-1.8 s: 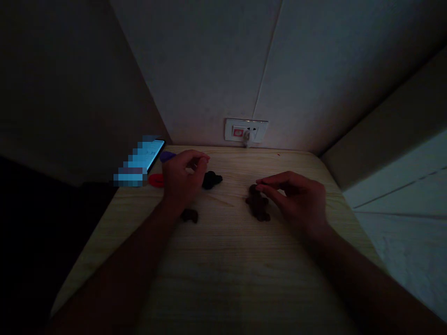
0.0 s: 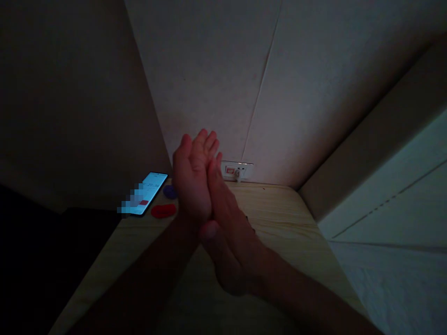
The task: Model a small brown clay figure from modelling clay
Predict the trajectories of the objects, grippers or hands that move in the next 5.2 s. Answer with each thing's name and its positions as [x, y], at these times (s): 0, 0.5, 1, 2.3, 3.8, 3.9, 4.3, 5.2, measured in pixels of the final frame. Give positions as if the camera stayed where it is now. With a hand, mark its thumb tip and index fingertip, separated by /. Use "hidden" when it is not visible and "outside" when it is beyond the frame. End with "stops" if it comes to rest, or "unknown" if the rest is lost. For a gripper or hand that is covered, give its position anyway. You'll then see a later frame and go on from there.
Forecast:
left hand: [183, 136]/[214, 126] [254, 168]/[256, 146] [295, 192]/[307, 168] [168, 132]/[205, 123] [208, 149]/[236, 147] [220, 152]/[251, 150] [285, 180]/[313, 169] [288, 188]/[290, 185]
right hand: [203, 225]/[213, 154] [262, 168]/[245, 143] [299, 154]/[289, 126] [204, 240]/[197, 174] [218, 224]/[215, 152] [236, 199]/[231, 146] [290, 152]/[273, 131] [302, 151]/[294, 133]

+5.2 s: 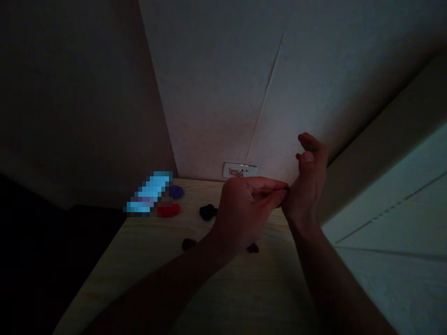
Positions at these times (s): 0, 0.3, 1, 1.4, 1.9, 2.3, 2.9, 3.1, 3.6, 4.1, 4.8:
tiny piece of dark clay: [288, 189] [262, 171] hidden hidden hidden [259, 165] [255, 167] [256, 166] [254, 167] stops
left hand: [292, 191]/[294, 188] [273, 175]/[269, 165] [267, 166]/[264, 171] [259, 160]/[256, 165] [260, 160]/[251, 155] [261, 163]/[258, 165] [254, 162]/[254, 161] [257, 163]/[259, 165] [257, 167]/[256, 175] stops
right hand: [307, 155]/[298, 137] [308, 149]/[294, 143] [309, 147]/[293, 144] [258, 162]/[255, 160] [254, 173]/[252, 162] [253, 172]/[255, 170] [254, 174]/[256, 166] [254, 173]/[256, 165] [256, 173]/[250, 170] [257, 177]/[249, 178] [254, 178]/[252, 179]

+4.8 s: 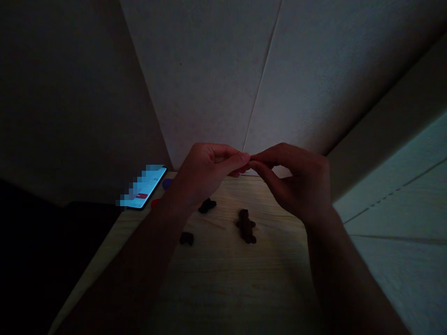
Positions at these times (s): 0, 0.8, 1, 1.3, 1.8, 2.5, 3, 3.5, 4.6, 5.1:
left hand: [251, 155]/[251, 164] [249, 153]/[251, 156] [252, 158]/[252, 160] [254, 160]/[251, 164] [253, 154]/[253, 160] [253, 153]/[254, 157] [253, 154]/[254, 161] [254, 154]/[259, 160] [252, 157]/[255, 170] [258, 156]/[260, 163]
right hand: [250, 166]/[248, 168] [253, 162]/[246, 159] [255, 162]/[247, 160] [252, 165]/[245, 162] [252, 158]/[251, 157] [253, 157]/[253, 161] [254, 153]/[258, 158] [249, 162]/[253, 158] [252, 167]/[247, 166] [249, 169]/[257, 169]

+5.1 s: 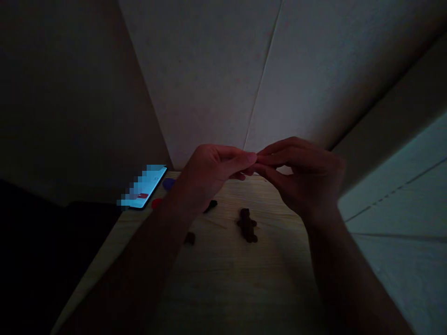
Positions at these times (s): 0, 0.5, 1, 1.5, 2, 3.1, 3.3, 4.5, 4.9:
left hand: [258, 155]/[261, 162] [260, 147]/[254, 164] [265, 159]/[260, 168] [261, 157]/[256, 165] [256, 151]/[260, 156] [257, 154]/[257, 164] [257, 153]/[259, 157] [258, 152]/[257, 154] [244, 149]/[244, 159]
right hand: [250, 169]/[258, 169] [253, 164]/[250, 162] [250, 169]/[256, 162] [252, 172]/[253, 160] [256, 160]/[251, 154] [257, 161]/[250, 154] [257, 163]/[254, 152] [258, 162]/[255, 155] [260, 178]/[258, 201]

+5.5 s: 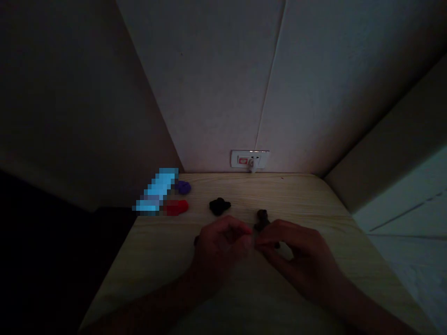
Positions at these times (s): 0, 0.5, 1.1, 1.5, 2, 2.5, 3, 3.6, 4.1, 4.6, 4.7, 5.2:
left hand: [254, 238]/[250, 238] [259, 244]/[252, 256] [259, 247]/[252, 258] [259, 246]/[255, 256] [258, 247]/[254, 255] [258, 247]/[255, 253] [258, 248]/[252, 254] [258, 253]/[251, 249] [256, 248]/[249, 246] [258, 249]/[253, 246] stops
right hand: [259, 244]/[255, 248] [255, 255]/[253, 252] [256, 260]/[254, 255] [257, 258]/[255, 257] [257, 260]/[254, 255] [259, 254]/[251, 249] [258, 255]/[253, 249] [257, 253]/[256, 249] [257, 252]/[255, 245] [259, 250]/[253, 247] [260, 251]/[253, 248] [259, 251]/[256, 248]

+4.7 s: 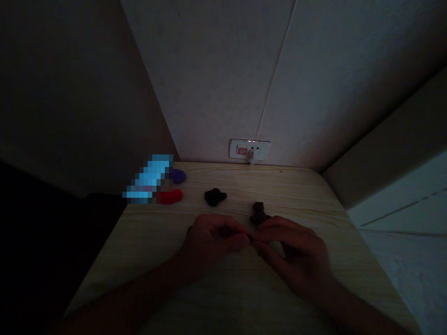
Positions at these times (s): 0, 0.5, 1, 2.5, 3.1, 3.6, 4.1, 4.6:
left hand: [253, 241]/[247, 239] [253, 244]/[248, 236] [251, 243]/[247, 235] [254, 244]/[248, 241] [251, 242]/[247, 242] [251, 241]/[248, 239] [250, 238]/[251, 235] [257, 251]/[244, 244]

